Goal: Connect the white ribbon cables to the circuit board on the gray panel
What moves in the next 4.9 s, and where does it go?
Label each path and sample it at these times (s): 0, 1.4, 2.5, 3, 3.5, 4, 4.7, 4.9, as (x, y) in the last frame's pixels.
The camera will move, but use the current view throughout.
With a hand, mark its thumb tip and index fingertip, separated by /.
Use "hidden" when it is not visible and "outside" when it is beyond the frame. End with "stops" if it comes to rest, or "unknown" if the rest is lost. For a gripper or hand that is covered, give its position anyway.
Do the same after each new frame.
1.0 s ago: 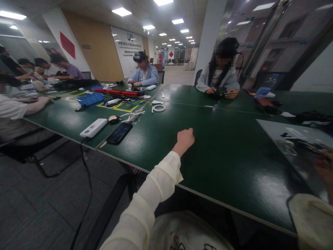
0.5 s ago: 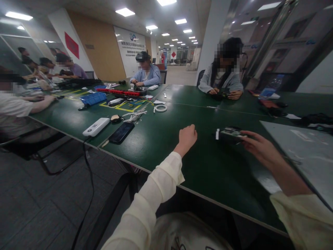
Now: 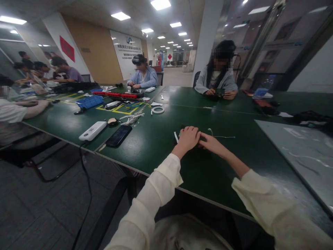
white tape strip: (303, 162) (298, 156) (193, 142) (194, 141) (193, 141) (192, 142) (187, 140) (187, 141)
white tape strip: hidden hidden outside (296, 144) (251, 138) (206, 133) (190, 138) (190, 139)
left hand: (200, 132)/(198, 131) (200, 139)/(199, 136) (200, 139)/(199, 136) (200, 138)/(199, 135) (200, 138)/(198, 135) (199, 140)/(198, 136) (196, 142)/(197, 136) (196, 143)/(198, 136)
right hand: (196, 141)/(194, 134) (296, 152)/(294, 156) (260, 132)/(259, 132) unknown

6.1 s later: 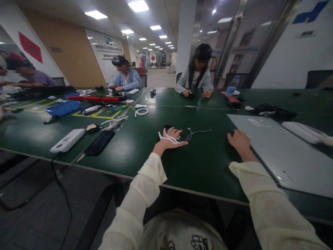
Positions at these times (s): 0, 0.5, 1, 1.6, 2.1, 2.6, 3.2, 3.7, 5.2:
circuit board in black bracket with wires: (170, 133) (169, 133) (169, 134) (169, 131) (170, 127) (168, 122) (172, 117) (185, 131) (188, 140)
large gray panel: (281, 151) (282, 151) (281, 152) (272, 150) (247, 143) (229, 142) (220, 143) (204, 143) (190, 143)
white tape strip: (169, 140) (169, 140) (168, 141) (167, 140) (165, 137) (163, 136) (166, 131) (179, 140) (162, 138)
white tape strip: (172, 138) (171, 138) (171, 140) (170, 138) (170, 135) (170, 133) (174, 128) (185, 137) (167, 136)
short white ribbon cable: (160, 135) (159, 136) (159, 136) (159, 133) hidden hidden hidden hidden (180, 145)
left hand: (188, 143)/(182, 132) (186, 151)/(182, 132) (185, 151)/(181, 132) (185, 147)/(181, 129) (186, 139)/(180, 120) (184, 133)/(175, 115) (187, 127)/(177, 108) (199, 144)/(193, 125) (174, 134)/(169, 127)
right hand: (230, 134)/(234, 132) (230, 134)/(234, 132) (230, 134)/(233, 132) (225, 133)/(224, 132) (208, 136)/(205, 136) (197, 142)/(195, 147) (191, 150)/(190, 154) (187, 161)/(188, 165) (197, 139)/(196, 131)

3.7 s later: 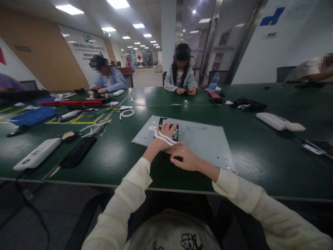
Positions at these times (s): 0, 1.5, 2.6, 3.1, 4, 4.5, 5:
circuit board in black bracket with wires: (169, 130) (173, 138) (172, 136) (172, 136) (172, 135) stops
large gray panel: (185, 141) (175, 141) stops
white tape strip: (163, 140) (147, 139) (151, 141) (152, 141) (152, 140) (148, 139) (148, 139)
white tape strip: (166, 137) (150, 137) (155, 139) (155, 139) (155, 138) (151, 136) (151, 136)
left hand: (182, 141)/(176, 124) (160, 134)/(155, 127) (162, 141)/(167, 137) (168, 140)/(168, 135) (167, 139)/(167, 136) (159, 132)/(160, 131) (161, 131)/(161, 126)
right hand: (171, 160)/(172, 164) (182, 136)/(180, 128) (183, 138)/(180, 137) (179, 143)/(176, 139) (183, 134)/(178, 127) (188, 140)/(184, 131) (189, 144)/(186, 137)

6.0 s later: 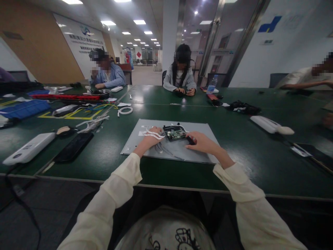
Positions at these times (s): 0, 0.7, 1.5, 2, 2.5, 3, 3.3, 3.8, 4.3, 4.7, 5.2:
white tape strip: (151, 135) (146, 134) (133, 131) (166, 134) (168, 139) (168, 140) (167, 139) (167, 139) (163, 138) (160, 136) (161, 136)
white tape strip: (155, 133) (149, 132) (138, 131) (169, 131) (171, 137) (171, 137) (170, 136) (171, 137) (166, 135) (164, 134) (164, 132)
short white ribbon cable: (183, 128) (186, 129) (185, 128) (185, 129) (184, 129) (184, 129) (180, 128) (180, 122) (177, 129) (175, 129) (176, 124)
left hand: (162, 137)/(161, 133) (152, 137)/(154, 137) (145, 139)/(148, 137) (177, 131)/(177, 128) (176, 136)/(179, 133) (175, 135)/(178, 132) (175, 135)/(178, 132) (175, 135)/(179, 131) (170, 128)/(174, 126) (168, 126)/(171, 124) (168, 125)/(170, 120)
right hand: (187, 147)/(186, 138) (186, 147)/(188, 139) (184, 148)/(185, 140) (182, 149)/(184, 142) (184, 144)/(185, 141) (187, 128)/(187, 130) (184, 130)/(186, 132) (184, 125)/(185, 127) (180, 131)/(179, 133) (181, 132)/(178, 131) (184, 126)/(183, 124)

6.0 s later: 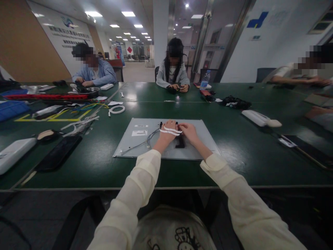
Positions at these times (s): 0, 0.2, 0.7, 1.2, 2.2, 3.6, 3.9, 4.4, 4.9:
white tape strip: (169, 133) (168, 132) (168, 130) (169, 129) (167, 129) (154, 130) (154, 132) (157, 133) (164, 139)
white tape strip: (172, 130) (171, 129) (171, 128) (172, 127) (174, 127) (174, 124) (177, 125) stops
left hand: (176, 126)/(175, 125) (175, 126)/(175, 125) (175, 127)/(175, 127) (176, 127)/(173, 128) (176, 126)/(175, 120) (173, 127)/(171, 133) (171, 127)/(171, 131) (174, 129)/(176, 133) (175, 139)/(175, 142)
right hand: (180, 126)/(177, 126) (180, 126)/(177, 126) (180, 127)/(177, 126) (182, 128)/(181, 126) (184, 128)/(183, 126) (180, 125)/(179, 129) (182, 124)/(181, 118) (183, 127)/(182, 133) (185, 136)/(187, 142)

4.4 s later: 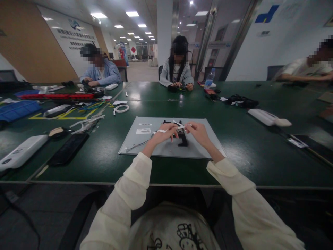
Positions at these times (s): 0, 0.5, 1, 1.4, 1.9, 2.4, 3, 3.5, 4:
white tape strip: (161, 131) (167, 138) (167, 138) (167, 138) (168, 140) (167, 139) (166, 141) (165, 143) (168, 140)
left hand: (178, 128)/(180, 131) (179, 138)/(179, 141) (179, 137)/(178, 140) (179, 137)/(178, 140) (179, 138)/(178, 140) (178, 140)/(172, 140) (173, 140)/(171, 142) (175, 134)/(172, 136) (174, 132)/(171, 133)
right hand: (186, 126)/(185, 132) (188, 135)/(190, 141) (186, 136)/(188, 142) (186, 137)/(188, 143) (188, 137)/(190, 142) (194, 137)/(197, 135) (188, 134)/(190, 133) (174, 146)/(175, 152) (179, 141)/(178, 146)

